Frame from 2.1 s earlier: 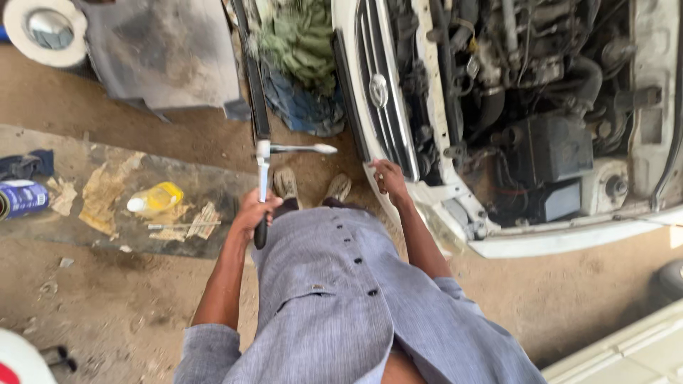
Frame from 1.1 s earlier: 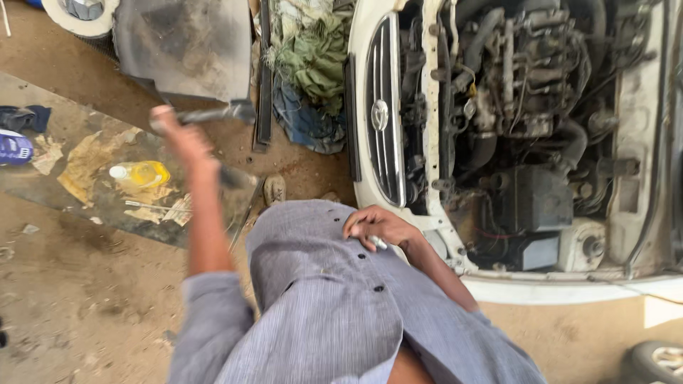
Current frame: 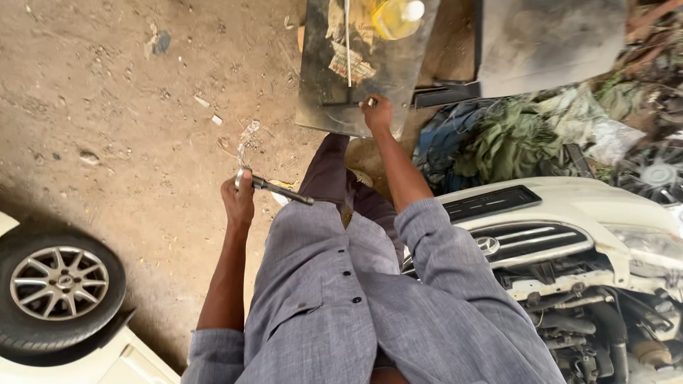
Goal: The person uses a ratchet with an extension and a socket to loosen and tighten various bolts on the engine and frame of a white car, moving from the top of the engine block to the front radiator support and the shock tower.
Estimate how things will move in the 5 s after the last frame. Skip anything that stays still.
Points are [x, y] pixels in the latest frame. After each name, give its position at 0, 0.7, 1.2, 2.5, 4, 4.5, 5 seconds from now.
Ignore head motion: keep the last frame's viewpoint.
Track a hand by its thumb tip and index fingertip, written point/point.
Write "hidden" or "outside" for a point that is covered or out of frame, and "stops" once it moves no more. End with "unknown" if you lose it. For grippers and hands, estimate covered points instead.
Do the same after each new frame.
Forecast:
chrome ratchet with black grip and extension bar: [251, 181] [307, 156] [442, 267] [489, 360] outside outside outside
small chrome socket: [371, 102] [423, 219] [479, 343] outside hidden hidden hidden
left hand: [248, 171]/[249, 190] [307, 147]/[300, 165] [445, 256]/[428, 266] [493, 350]/[473, 344] outside outside outside
right hand: [359, 102]/[366, 96] [417, 198]/[414, 196] [467, 343]/[495, 344] outside outside outside outside

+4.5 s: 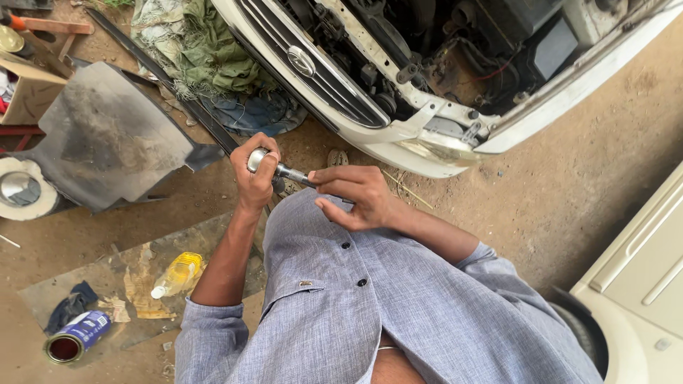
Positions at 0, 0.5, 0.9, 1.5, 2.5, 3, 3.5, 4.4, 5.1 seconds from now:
chrome ratchet with black grip and extension bar: [273, 166] [290, 180] [302, 192] [332, 177] [393, 206] [384, 187] [367, 146] [354, 17] outside
small chrome socket: hidden hidden [377, 202] [369, 106] [391, 149] [384, 141] hidden hidden hidden
left hand: [273, 155]/[273, 161] [292, 167]/[291, 171] [300, 179]/[300, 181] [338, 161]/[326, 152] [396, 169]/[393, 188] [394, 148]/[383, 172] [355, 124]/[367, 116] outside/[343, 6] outside
right hand: [319, 201]/[321, 192] [321, 229]/[331, 236] [359, 188]/[358, 197] [337, 208]/[342, 183] [390, 218]/[395, 224] [379, 203]/[383, 210] [359, 166]/[364, 179] [368, 33]/[367, 25] [300, 6]/[307, 5]

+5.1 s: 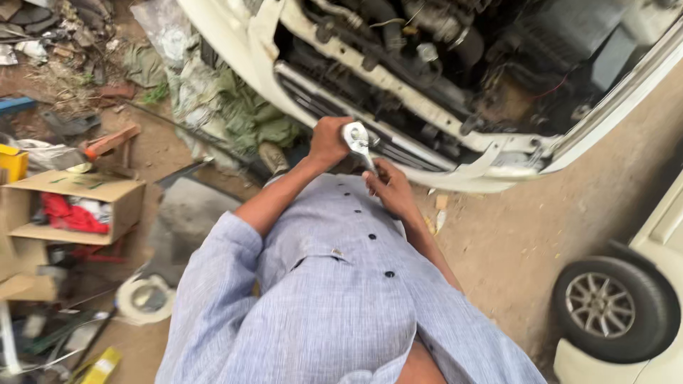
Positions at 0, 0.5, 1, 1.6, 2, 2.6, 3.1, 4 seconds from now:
chrome ratchet with black grip and extension bar: [363, 151] [356, 158] [320, 89] [374, 26] [405, 22] outside outside outside
left hand: [360, 138]/[355, 132] [351, 147]/[351, 143] [301, 94]/[297, 75] [237, 28]/[237, 25] [234, 12]/[235, 8] [224, 64]/[221, 63] [228, 85]/[225, 83] [230, 74]/[227, 71]
right hand: [363, 174]/[366, 162] [337, 160]/[359, 148] [302, 95]/[317, 84] [363, 2]/[372, 10] outside/[416, 3] outside outside outside

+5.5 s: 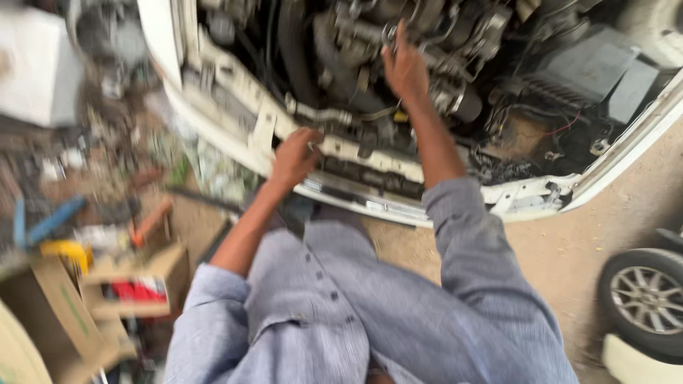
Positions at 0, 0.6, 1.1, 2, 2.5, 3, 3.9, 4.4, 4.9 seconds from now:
chrome ratchet with black grip and extension bar: [393, 41] [405, 63] [402, 63] [405, 68] [408, 67] [407, 51] [408, 53] [365, 75] [401, 49]
left hand: [319, 150]/[321, 139] [424, 41]/[409, 44] [411, 29]/[397, 35] [405, 30]/[395, 36] [402, 32]/[395, 35] [396, 16]/[395, 17] [381, 44]/[389, 37] [376, 29]/[381, 46] [384, 36]/[379, 45]
right hand: [384, 51]/[405, 23] [396, 73]/[404, 70] [409, 100]/[420, 93] [415, 97]/[426, 91] [422, 92]/[435, 81] [425, 76]/[436, 68] unknown

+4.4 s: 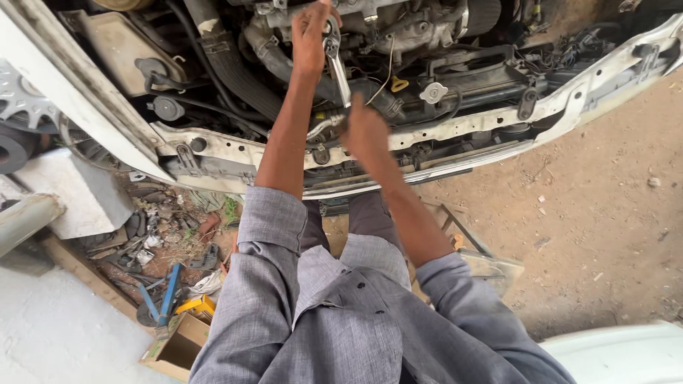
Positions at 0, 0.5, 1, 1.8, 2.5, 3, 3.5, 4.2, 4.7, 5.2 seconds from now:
chrome ratchet with black grip and extension bar: [337, 68] [366, 12] [376, 36] [317, 68] [330, 61] [333, 55] [353, 9] [347, 37] [316, 76] [348, 19]
left hand: [322, 7]/[340, 18] [336, 12]/[336, 18] [347, 20]/[344, 2] [292, 14]/[294, 19] [329, 1]/[326, 7] outside [306, 13]/[314, 25] [317, 16]/[316, 21] [315, 14]/[309, 24] [314, 8]/[316, 14]

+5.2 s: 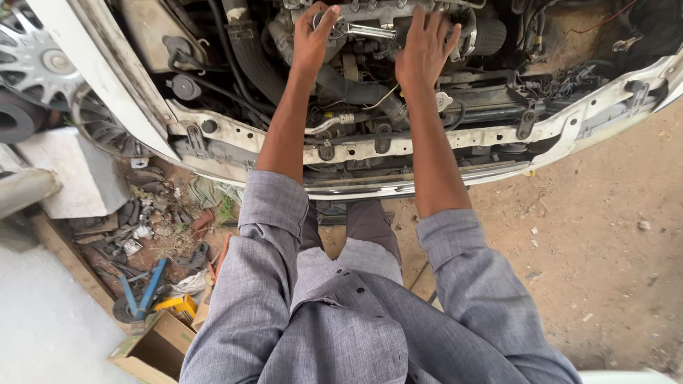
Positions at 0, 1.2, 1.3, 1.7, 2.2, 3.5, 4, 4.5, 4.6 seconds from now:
chrome ratchet with black grip and extension bar: [363, 30] [329, 74] [323, 81] [372, 34] [399, 68] outside [382, 27] [352, 225] [355, 221]
left hand: [333, 17]/[334, 24] [327, 20]/[321, 37] [325, 20]/[320, 39] [336, 18]/[331, 4] [275, 202]/[277, 199] [266, 211]/[269, 207] [262, 210]/[264, 205] [304, 194]/[321, 201] [303, 199]/[320, 207]
right hand: [408, 52]/[417, 18] [329, 132]/[349, 110] [315, 139]/[340, 114] [408, 64]/[412, 42] [404, 107]/[421, 106] outside [374, 60]/[389, 63] [352, 250]/[363, 246] [357, 249]/[369, 246]

